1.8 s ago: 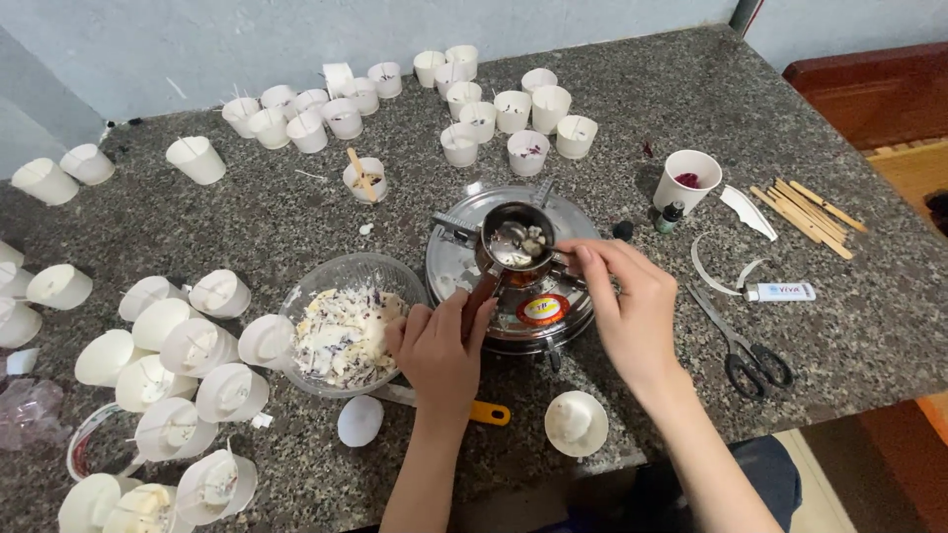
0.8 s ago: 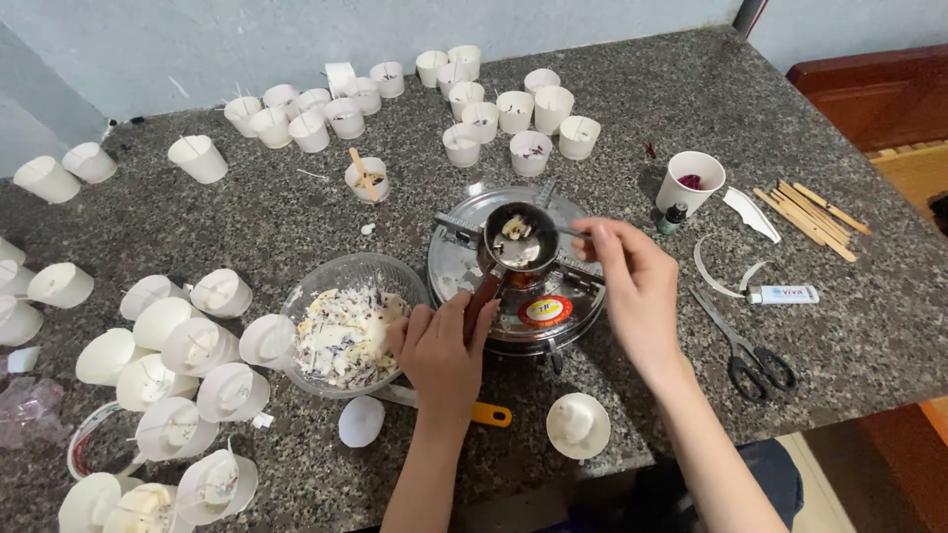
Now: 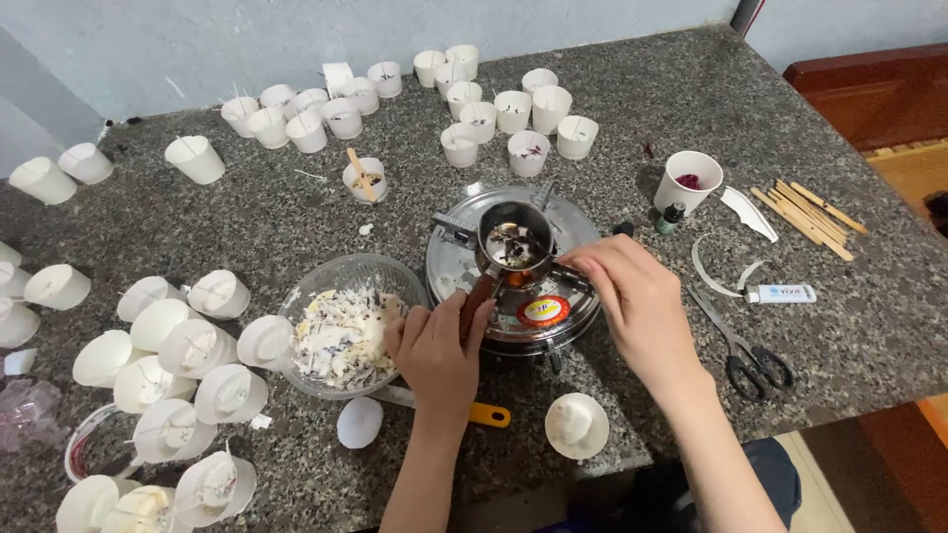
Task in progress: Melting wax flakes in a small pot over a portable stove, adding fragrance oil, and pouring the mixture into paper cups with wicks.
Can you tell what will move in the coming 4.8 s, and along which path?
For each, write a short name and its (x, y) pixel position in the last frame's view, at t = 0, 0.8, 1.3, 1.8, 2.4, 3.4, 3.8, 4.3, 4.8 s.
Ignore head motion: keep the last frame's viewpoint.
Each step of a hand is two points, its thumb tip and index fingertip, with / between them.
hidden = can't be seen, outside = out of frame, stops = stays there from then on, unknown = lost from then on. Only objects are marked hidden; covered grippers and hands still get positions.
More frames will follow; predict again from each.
small steel pot with wooden handle: (515, 241) (516, 242) (518, 243) (517, 243) (519, 242) (517, 243) (519, 243) (529, 219) (524, 231)
metal spoon: (554, 264) (552, 266) (548, 270) (540, 266) (559, 245) (547, 260) (553, 250) (570, 209) (573, 227)
left hand: (496, 300)/(465, 298) (496, 301)/(465, 299) (498, 301)/(469, 300) (498, 302)/(469, 300) (499, 301)/(468, 301) (498, 301)/(469, 301) (496, 301)/(467, 299) (488, 269)/(471, 270) (488, 287)/(463, 283)
right hand: (583, 256)/(564, 263) (573, 260)/(559, 263) (573, 269)/(555, 279) (566, 254)/(548, 268) (597, 230)/(568, 239) (570, 257)/(554, 263) (578, 241)/(567, 253) (602, 189)/(590, 204) (626, 195)/(594, 222)

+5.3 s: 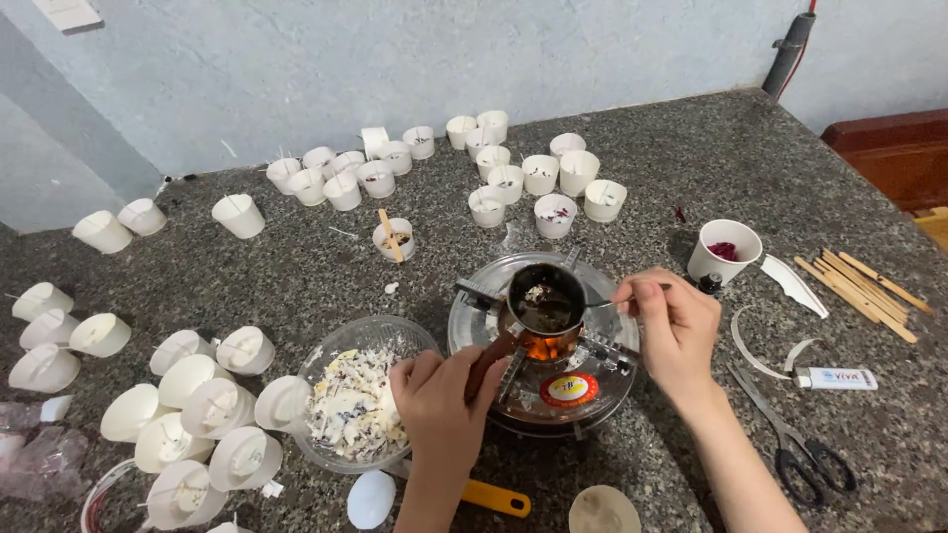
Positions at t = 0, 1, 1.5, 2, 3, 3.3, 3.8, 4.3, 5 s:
right hand: (645, 279)/(616, 298) (631, 299)/(601, 316) (628, 279)/(605, 286) (644, 295)/(611, 309) (619, 298)/(591, 312) (638, 295)/(606, 310) (628, 301)/(601, 308) (644, 297)/(615, 311) (646, 283)/(617, 301)

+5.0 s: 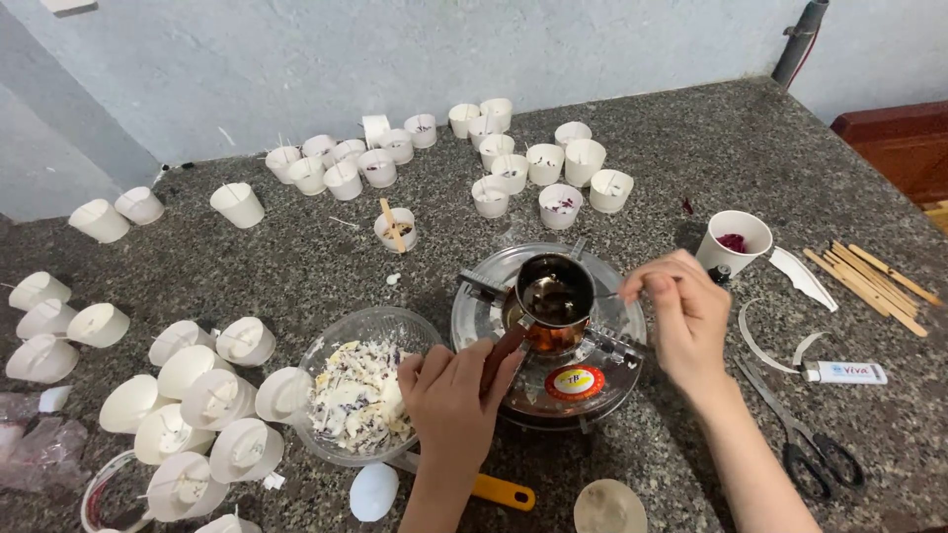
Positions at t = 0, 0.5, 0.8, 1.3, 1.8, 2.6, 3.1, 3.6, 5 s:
metal spoon: (604, 296) (593, 303) (591, 295) (600, 303) (588, 305) (581, 298) (597, 292) (592, 298) (596, 302)
right hand: (656, 273)/(625, 291) (639, 281)/(609, 303) (632, 283)/(607, 296) (651, 278)/(624, 297) (628, 288)/(602, 297) (622, 285)/(596, 298) (643, 277)/(617, 291) (636, 281)/(611, 297) (620, 279)/(603, 287)

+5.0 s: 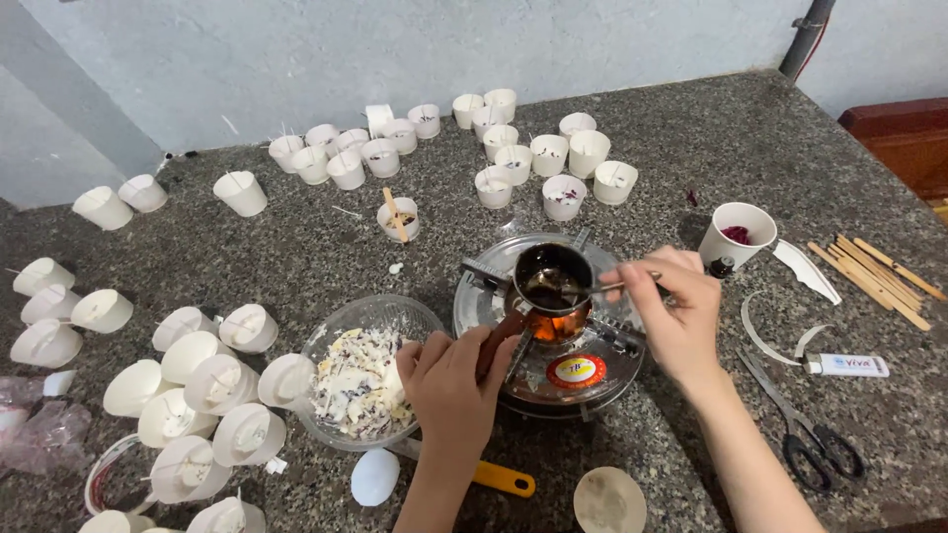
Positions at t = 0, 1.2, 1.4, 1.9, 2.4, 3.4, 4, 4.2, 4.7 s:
small dark fragrance oil bottle: (718, 269) (717, 240) (714, 223) (608, 241) (604, 243) (595, 282) (725, 248) (702, 296) (696, 312)
right hand: (623, 267)/(605, 276) (708, 257)/(694, 232) (722, 233)/(710, 194) (591, 256)/(598, 229) (592, 259)/(599, 229) (585, 300)/(584, 263) (700, 271)/(714, 242) (682, 313)/(699, 288) (657, 300)/(644, 266)

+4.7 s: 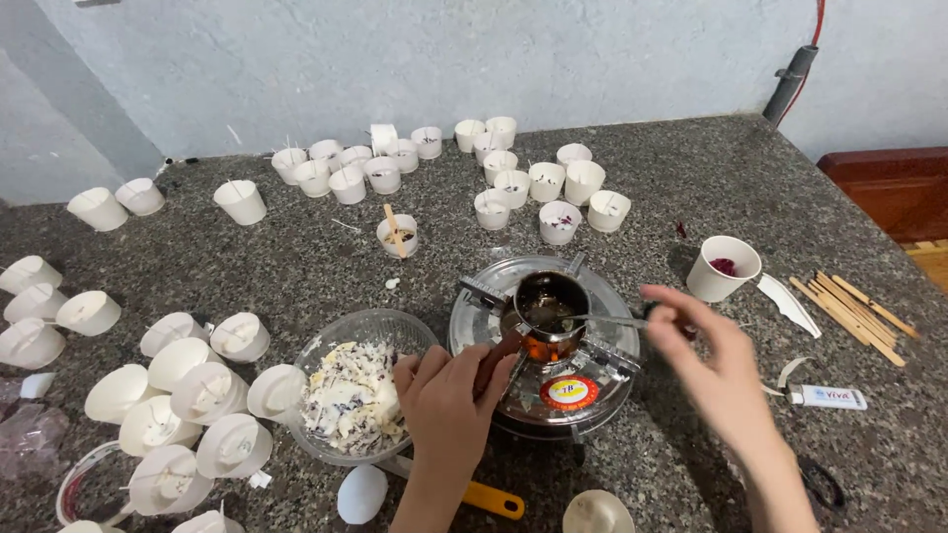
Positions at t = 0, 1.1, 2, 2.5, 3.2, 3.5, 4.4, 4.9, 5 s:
small steel pot with wooden handle: (551, 309) (548, 307) (597, 375) (682, 421) (670, 423) (672, 409) stops
metal spoon: (607, 318) (610, 308) (722, 449) stops
left hand: (514, 360)/(488, 356) (513, 356)/(487, 358) (563, 447)/(537, 448) (668, 509)/(655, 522) unknown
right hand: (651, 324)/(639, 291) (649, 308)/(650, 270) (605, 517)/(631, 476) (655, 530)/(644, 529) (673, 500)/(659, 523) (706, 509)/(685, 483) outside/(740, 516) outside/(730, 522) outside/(731, 522)

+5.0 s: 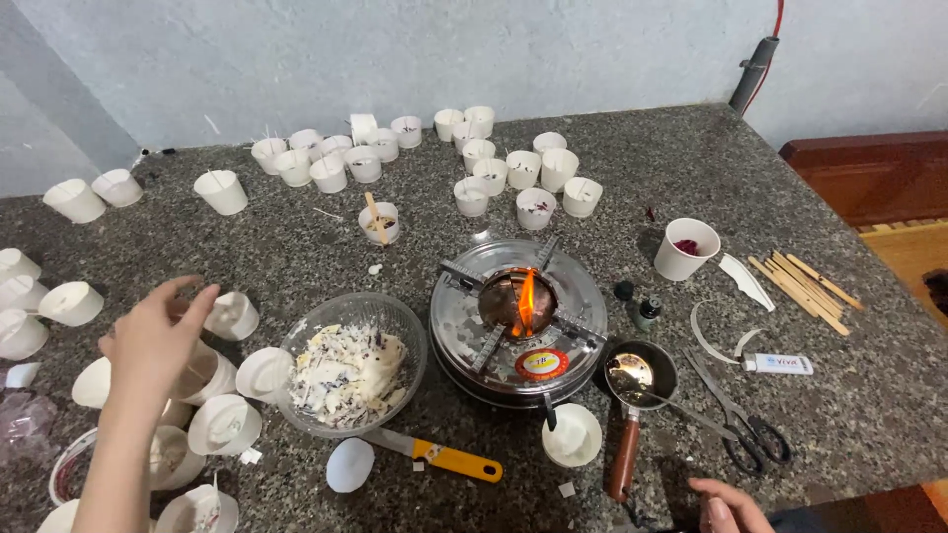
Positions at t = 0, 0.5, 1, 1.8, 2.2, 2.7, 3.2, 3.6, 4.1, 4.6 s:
white paper cup: (572, 434) (572, 434) (572, 434) (572, 434) (572, 434) (577, 437) (557, 468) stops
bunch of wooden sticks: (806, 287) (806, 287) (806, 287) (806, 287) (806, 287) (806, 287) (806, 287) (806, 287) (806, 287) (792, 273)
left hand: (216, 290)/(202, 287) (233, 496)/(203, 493) (199, 496)/(190, 492) (319, 478)/(312, 455) (585, 495)/(573, 478) (588, 453)/(540, 433) (578, 480)/(533, 465) (570, 488)/(533, 459) (572, 489)/(534, 456) (575, 483)/(530, 463)
right hand: (714, 504)/(696, 480) (717, 501)/(694, 484) (723, 505)/(699, 491) (645, 513)/(631, 488) (599, 492)/(584, 471) (595, 446)/(604, 421) (569, 475)/(570, 441) (560, 476)/(568, 443) (566, 475)/(565, 438) (767, 280)/(819, 251)

